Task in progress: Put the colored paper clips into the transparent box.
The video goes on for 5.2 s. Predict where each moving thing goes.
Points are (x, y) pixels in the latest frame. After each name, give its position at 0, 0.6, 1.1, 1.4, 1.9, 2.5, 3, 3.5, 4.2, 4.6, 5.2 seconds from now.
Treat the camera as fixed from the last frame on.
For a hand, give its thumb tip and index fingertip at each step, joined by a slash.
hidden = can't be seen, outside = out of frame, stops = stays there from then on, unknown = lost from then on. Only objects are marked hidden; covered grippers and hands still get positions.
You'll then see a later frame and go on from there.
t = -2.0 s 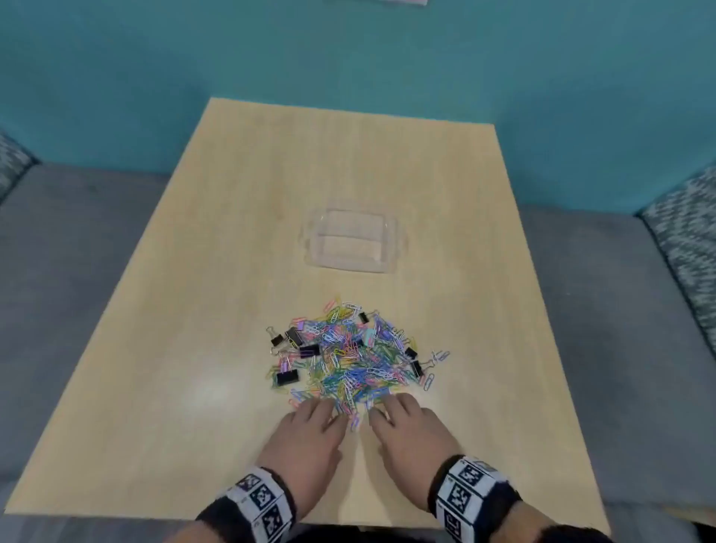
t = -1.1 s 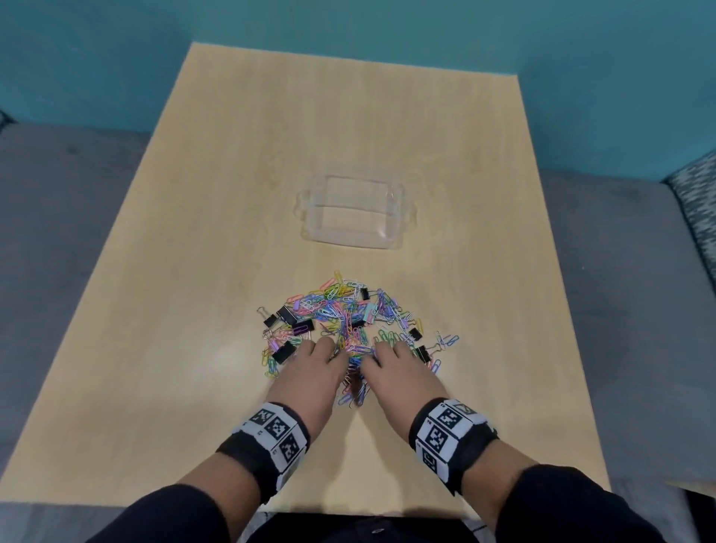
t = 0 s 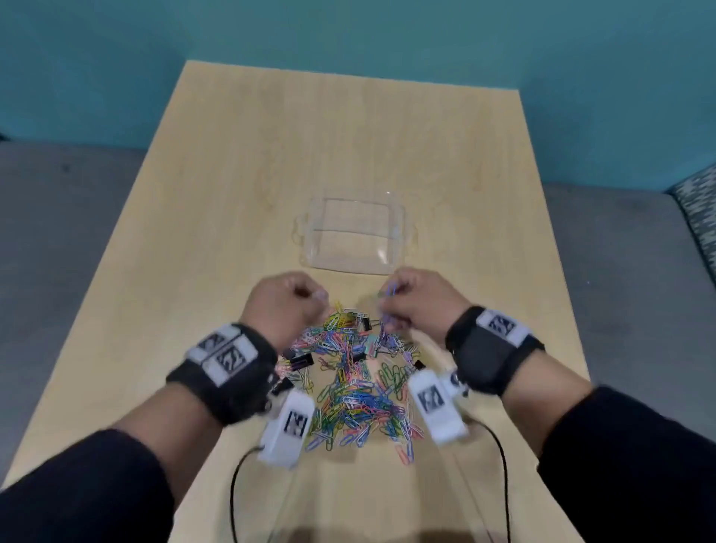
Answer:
pile of colored paper clips: (356, 383) (356, 383) (348, 374) (349, 367) (349, 353) (350, 365) (353, 379) (353, 379) (349, 366) (345, 346) (345, 354)
left hand: (323, 304)/(324, 304) (312, 317)/(318, 306) (328, 435)/(323, 421) (348, 438)/(340, 380) (318, 425)/(334, 417) (308, 418)/(318, 420) (327, 297)/(330, 295) (324, 304)/(328, 295) (341, 453)/(337, 388) (320, 434)/(342, 401) (309, 427)/(325, 423)
right hand: (382, 310)/(387, 303) (398, 319)/(394, 313) (379, 437)/(379, 429) (360, 442)/(373, 380) (401, 421)/(374, 397) (392, 407)/(388, 409) (375, 294)/(384, 294) (396, 309)/(392, 296) (377, 450)/(382, 393) (386, 424)/(361, 388) (375, 421)/(370, 406)

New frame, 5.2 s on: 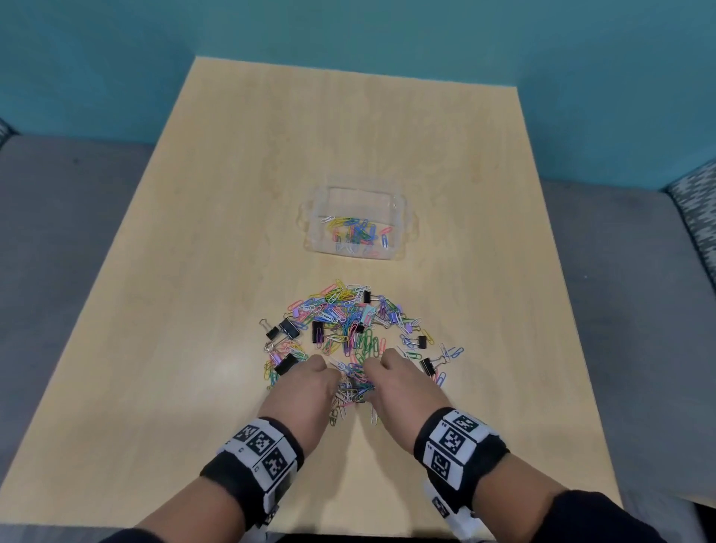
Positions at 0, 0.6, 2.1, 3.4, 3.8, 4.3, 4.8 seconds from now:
left hand: (312, 400)/(327, 397) (328, 375)/(339, 370) (346, 398)/(350, 401) (315, 402)/(325, 395) (329, 383)/(329, 387) (323, 261)/(324, 257) (326, 281)/(326, 284)
right hand: (376, 395)/(371, 380) (382, 376)/(378, 380) (368, 402)/(368, 409) (406, 401)/(378, 381) (383, 379)/(388, 380) (382, 265)/(389, 260) (393, 289)/(391, 290)

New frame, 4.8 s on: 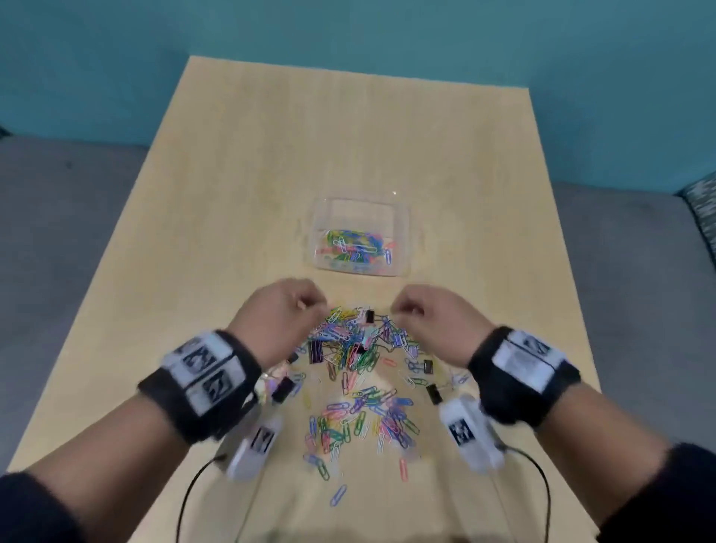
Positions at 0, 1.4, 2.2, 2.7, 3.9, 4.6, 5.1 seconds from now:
pile of colored paper clips: (358, 372) (346, 354) stops
left hand: (326, 310)/(326, 314) (333, 413)/(347, 394) (331, 414)/(339, 420) (330, 238)/(330, 236) (333, 450)/(324, 387) (321, 418)/(330, 418) (334, 415)/(339, 420)
right hand: (398, 318)/(395, 318) (372, 414)/(358, 397) (390, 414)/(373, 411) (390, 253)/(383, 244) (380, 455)/(385, 392) (396, 422)/(373, 407) (389, 414)/(387, 418)

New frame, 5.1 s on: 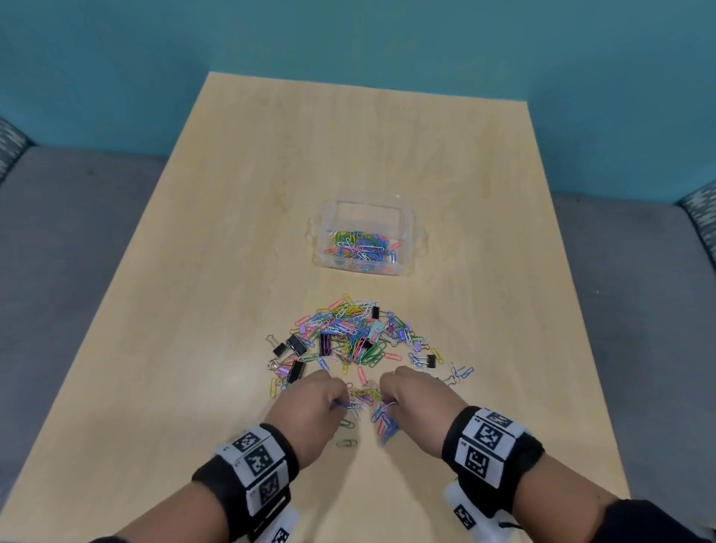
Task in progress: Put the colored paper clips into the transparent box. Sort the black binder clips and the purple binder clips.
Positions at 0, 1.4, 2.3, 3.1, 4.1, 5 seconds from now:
pile of colored paper clips: (356, 335) (356, 335) (356, 335) (356, 335) (346, 331) (340, 355)
left hand: (341, 402)/(346, 407) (340, 438)/(354, 432) (340, 391)/(342, 392) (335, 383)/(339, 385) (316, 409)/(306, 367) (334, 372)/(320, 325)
right hand: (394, 402)/(392, 406) (359, 465)/(356, 476) (387, 411)/(369, 385) (396, 378)/(388, 382) (384, 399)/(380, 351) (352, 370)/(347, 327)

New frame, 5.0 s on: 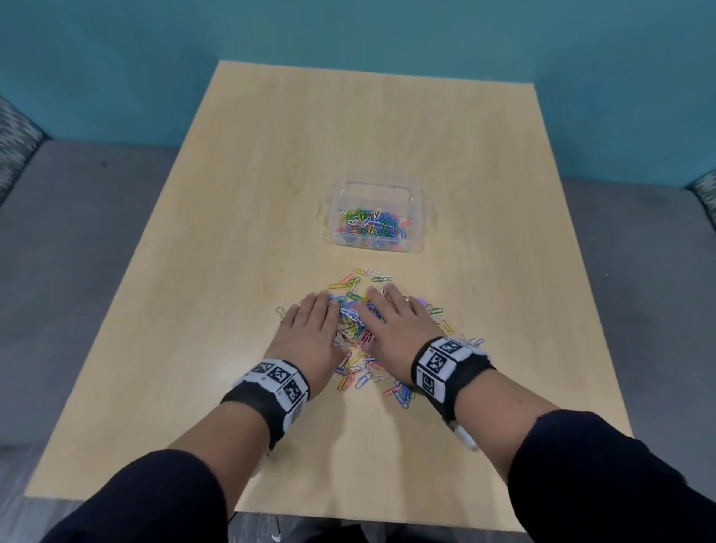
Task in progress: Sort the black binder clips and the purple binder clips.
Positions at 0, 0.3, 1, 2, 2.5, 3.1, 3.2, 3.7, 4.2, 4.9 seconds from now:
black binder clip: (448, 347) (448, 347) (458, 358) (464, 359) (464, 359) (464, 359) (464, 359) (464, 353) hidden hidden
small black binder clip: (451, 339) (451, 339) (451, 339) (451, 339) (451, 339) (451, 339) (451, 339) (451, 339) (451, 339) (467, 337)
pile of colored paper clips: (354, 325) (372, 326) (363, 323) (356, 325) stops
left hand: (347, 343)/(333, 298) (362, 347)/(351, 301) (384, 394)/(382, 357) (430, 438)/(437, 389) (429, 426)/(430, 383) (429, 397)/(435, 387) (427, 396)/(430, 389) (421, 395)/(443, 371) (425, 394)/(434, 384) (409, 379)/(424, 358)
right hand: (365, 341)/(359, 300) (403, 368)/(395, 339) (470, 390)/(464, 365) (475, 418)/(463, 385) (474, 414)/(472, 371) (495, 394)/(473, 359) (496, 396)/(475, 362) (478, 410)/(466, 364) (503, 396)/(482, 350) (466, 384)/(447, 352)

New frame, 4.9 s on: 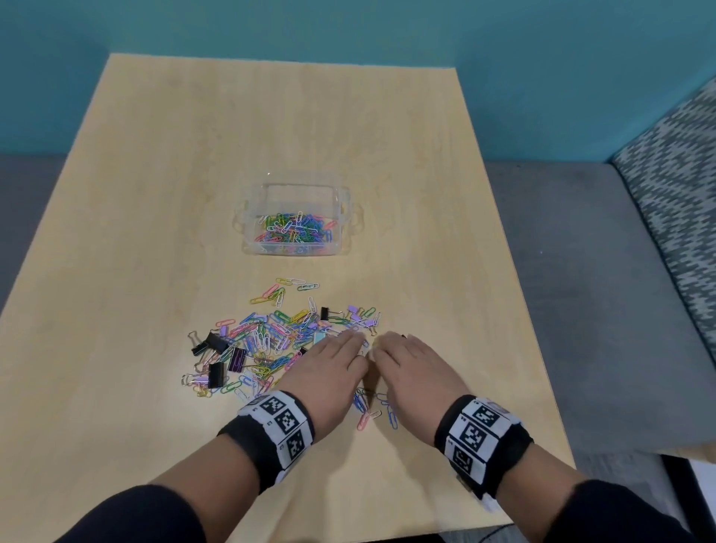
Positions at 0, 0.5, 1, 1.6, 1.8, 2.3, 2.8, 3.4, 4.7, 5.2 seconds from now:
purple binder clip: hidden (369, 334) (375, 333) (382, 332) (384, 331) (384, 331) (384, 331) (384, 331) hidden hidden
pile of colored paper clips: (277, 340) (277, 340) (277, 340) (277, 340) (277, 340) (277, 340) (264, 332) (258, 328) stops
left hand: (341, 391)/(356, 366) (338, 391)/(353, 366) (332, 382)/(351, 345) (333, 390)/(346, 369) (330, 380)/(338, 358) (322, 406)/(338, 377) (283, 392)/(288, 357) (297, 362)/(313, 332) (306, 371)/(327, 334) (310, 367)/(330, 334)
right hand: (396, 389)/(378, 357) (404, 377)/(387, 345) (395, 378)/(375, 341) (386, 368)/(367, 341) (384, 399)/(366, 369) (379, 426)/(360, 380) (315, 368)/(303, 336) (328, 360)/(315, 336) (359, 363)/(344, 339) (366, 366)/(350, 341)

